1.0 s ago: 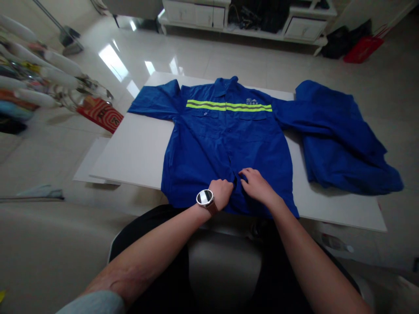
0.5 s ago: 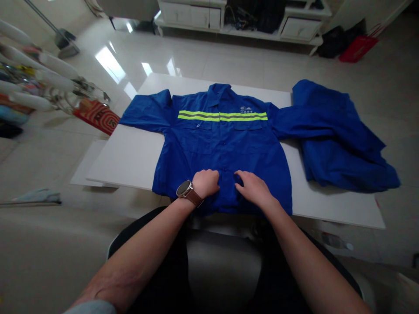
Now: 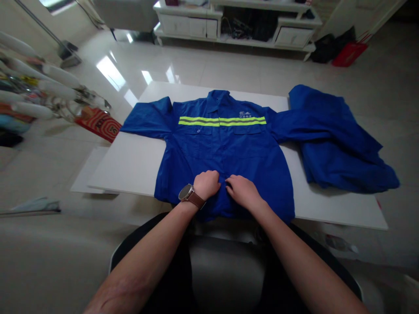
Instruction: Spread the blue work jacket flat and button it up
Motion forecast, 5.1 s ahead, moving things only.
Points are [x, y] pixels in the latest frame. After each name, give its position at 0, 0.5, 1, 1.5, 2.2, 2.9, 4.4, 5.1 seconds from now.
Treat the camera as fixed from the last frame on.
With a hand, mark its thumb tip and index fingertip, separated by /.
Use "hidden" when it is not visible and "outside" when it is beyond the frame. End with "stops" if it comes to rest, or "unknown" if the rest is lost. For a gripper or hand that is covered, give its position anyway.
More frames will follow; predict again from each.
left hand: [219, 183]/[216, 181] [226, 179]/[224, 173] [228, 174]/[230, 170] [227, 173]/[230, 173] [228, 174]/[231, 177] [230, 175]/[232, 178] [231, 175]/[233, 176] [230, 178]/[234, 174]
right hand: [227, 185]/[226, 184] [234, 180]/[229, 173] [234, 174]/[232, 173] [236, 173]/[233, 174] [236, 174]/[233, 173] [237, 173]/[235, 172] [237, 173]/[235, 173] [240, 170]/[238, 174]

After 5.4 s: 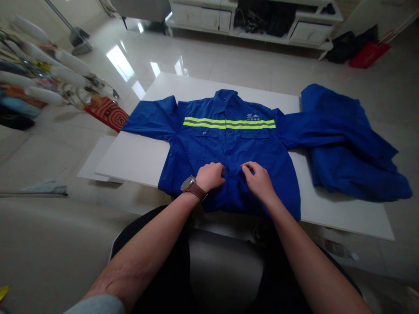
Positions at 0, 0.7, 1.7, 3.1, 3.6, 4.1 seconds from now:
blue work jacket with reflective stripes: [228, 150] [226, 160] [226, 161] [227, 164] [229, 172] [229, 172]
left hand: [223, 179]/[223, 176] [223, 176]/[221, 175] [230, 174]/[228, 170] [224, 175]/[228, 170] [227, 181]/[229, 165] [229, 177]/[228, 168]
right hand: [243, 167]/[239, 168] [233, 183]/[232, 177] [237, 175]/[237, 172] [236, 174]/[234, 170] [236, 183]/[236, 175] [231, 189]/[231, 175]

